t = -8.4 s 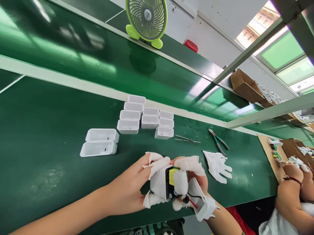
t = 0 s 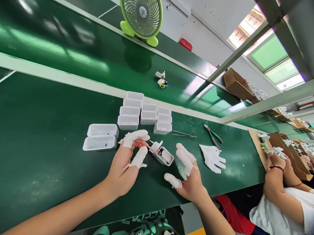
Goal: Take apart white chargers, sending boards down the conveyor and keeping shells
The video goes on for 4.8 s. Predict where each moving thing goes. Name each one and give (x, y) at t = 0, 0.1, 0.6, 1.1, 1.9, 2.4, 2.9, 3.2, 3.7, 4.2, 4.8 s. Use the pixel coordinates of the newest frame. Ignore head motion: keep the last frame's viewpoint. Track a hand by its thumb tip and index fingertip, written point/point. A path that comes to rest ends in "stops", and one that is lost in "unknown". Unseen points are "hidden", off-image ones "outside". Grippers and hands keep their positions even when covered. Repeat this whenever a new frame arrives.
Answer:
white charger shell: (165, 156) (165, 156) (179, 158) (167, 155) (193, 100) (212, 91) stops
circuit board with white plug cap: (158, 149) (158, 149) (177, 132) (162, 135) (195, 91) (212, 81) stops
left hand: (143, 146)/(147, 133) (143, 145)/(146, 132) (158, 177)/(156, 150) (155, 172)/(160, 150) (149, 161)/(160, 144) unknown
right hand: (168, 171)/(176, 149) (165, 168)/(173, 146) (186, 155)/(173, 148) (174, 156)/(166, 152) (193, 105)/(198, 96) (162, 167)/(161, 170) (167, 165)/(164, 161) (165, 165)/(160, 160) (163, 169)/(156, 161) (165, 168)/(158, 166) (162, 171)/(158, 173)

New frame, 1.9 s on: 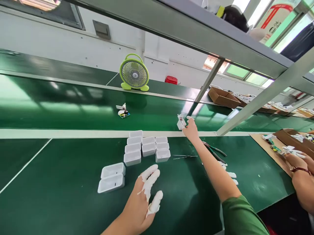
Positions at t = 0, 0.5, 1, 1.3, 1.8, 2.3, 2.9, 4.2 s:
right hand: (183, 128)/(186, 119) (166, 195)/(165, 199) (171, 193)/(167, 189) (169, 194)/(164, 189) (169, 199)/(160, 192) (169, 196)/(163, 195) (167, 200)/(164, 203) (165, 206)/(163, 207)

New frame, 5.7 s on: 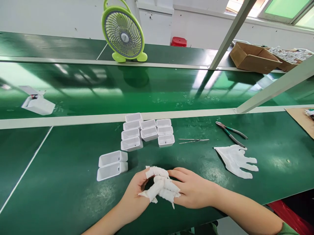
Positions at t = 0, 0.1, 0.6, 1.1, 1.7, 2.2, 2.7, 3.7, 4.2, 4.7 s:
left hand: (166, 183)/(167, 178) (160, 178)/(165, 177) (167, 183)/(168, 180) (166, 185)/(170, 180) (166, 182)/(170, 181) (166, 182)/(167, 180) (158, 175)/(154, 186) (162, 175)/(154, 189) (161, 174)/(153, 186) (160, 173)/(155, 187)

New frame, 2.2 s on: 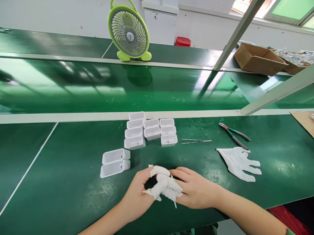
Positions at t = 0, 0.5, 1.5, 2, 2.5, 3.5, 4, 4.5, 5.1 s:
left hand: (168, 182)/(170, 179) (161, 175)/(156, 185) (165, 175)/(157, 188) (164, 174)/(156, 185) (163, 173)/(157, 186) (166, 178)/(158, 184) (171, 180)/(160, 187) (174, 189)/(172, 190) (171, 184)/(175, 182)
right hand: (170, 193)/(170, 194) (172, 192)/(171, 192) (171, 194)/(171, 193) (171, 194)/(170, 193) (170, 194)/(171, 194) (171, 195)/(172, 194) (170, 198)/(168, 194) (169, 201)/(177, 201) (167, 206)/(173, 203)

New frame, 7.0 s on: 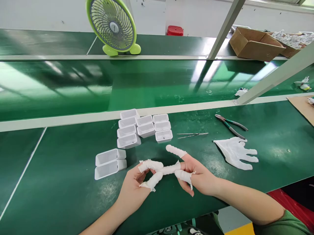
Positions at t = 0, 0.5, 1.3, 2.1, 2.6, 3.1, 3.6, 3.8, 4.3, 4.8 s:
left hand: (163, 174)/(160, 171) (161, 170)/(157, 168) (166, 176)/(162, 169) (164, 179)/(160, 172) (155, 177)/(158, 176) (162, 180)/(160, 176) (169, 184)/(169, 186) (168, 188)/(167, 195) (160, 185)/(163, 188) (156, 176)/(162, 173)
right hand: (173, 173)/(167, 149) (175, 169)/(167, 150) (169, 196)/(171, 186) (172, 195)/(174, 189) (172, 192)/(171, 192) (173, 195)/(170, 193) (165, 223)/(171, 207) (164, 218)/(175, 208) (165, 209)/(173, 210) (168, 194)/(173, 195)

